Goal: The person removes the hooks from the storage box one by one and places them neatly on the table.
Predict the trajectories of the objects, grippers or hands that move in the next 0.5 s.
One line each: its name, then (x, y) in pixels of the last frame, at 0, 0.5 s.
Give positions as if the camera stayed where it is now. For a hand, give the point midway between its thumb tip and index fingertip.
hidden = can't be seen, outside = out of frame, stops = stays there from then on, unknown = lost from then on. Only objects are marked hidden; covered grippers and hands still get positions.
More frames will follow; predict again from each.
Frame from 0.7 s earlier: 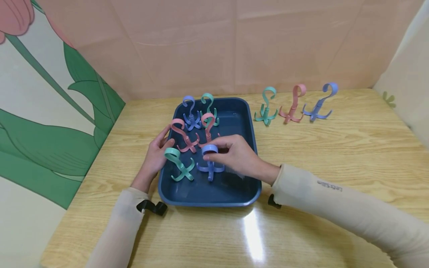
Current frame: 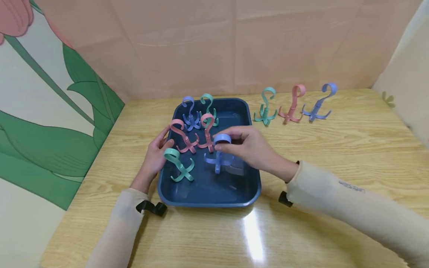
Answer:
blue plastic hook: (219, 154) (241, 137)
right hand: (224, 145) (250, 127)

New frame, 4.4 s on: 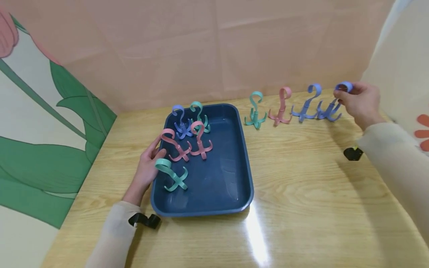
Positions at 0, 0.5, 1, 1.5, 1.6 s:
blue plastic hook: (332, 105) (333, 105) (325, 110) stops
right hand: (343, 89) (344, 90) (354, 77) (320, 78) (313, 80)

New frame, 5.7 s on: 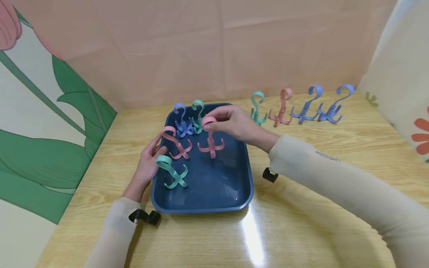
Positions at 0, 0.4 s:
pink plastic hook: (210, 138) (226, 131)
right hand: (213, 124) (232, 116)

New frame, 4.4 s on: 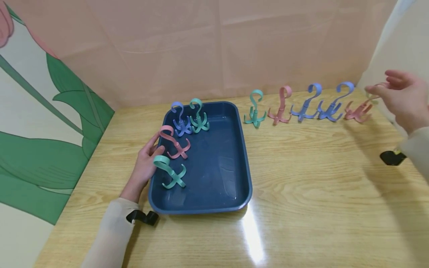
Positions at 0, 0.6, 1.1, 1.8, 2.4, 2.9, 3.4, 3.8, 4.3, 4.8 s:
right hand: (382, 82) (363, 87) (313, 117) (241, 156) (195, 163) (177, 158) (169, 158) (164, 160) stops

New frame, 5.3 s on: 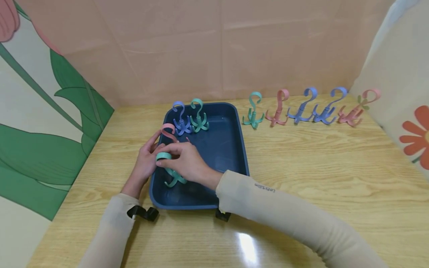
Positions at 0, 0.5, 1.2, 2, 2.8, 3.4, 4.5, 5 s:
green plastic hook: (171, 170) (171, 171) (178, 170) (214, 152) (262, 135) (265, 136) (258, 132) (258, 132)
right hand: (164, 158) (164, 158) (172, 157) (210, 139) (265, 118) (266, 120) (261, 118) (262, 119)

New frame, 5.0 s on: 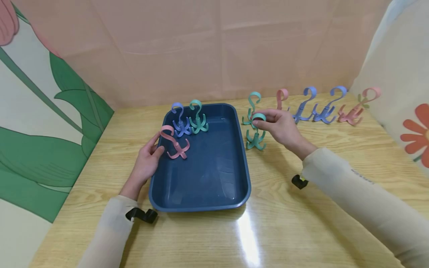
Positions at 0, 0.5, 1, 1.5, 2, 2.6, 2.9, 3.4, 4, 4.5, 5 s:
right hand: (261, 119) (262, 112) (248, 104) (213, 111) (190, 118) (176, 125) (172, 130) (172, 131) (174, 135) (174, 133) (175, 130)

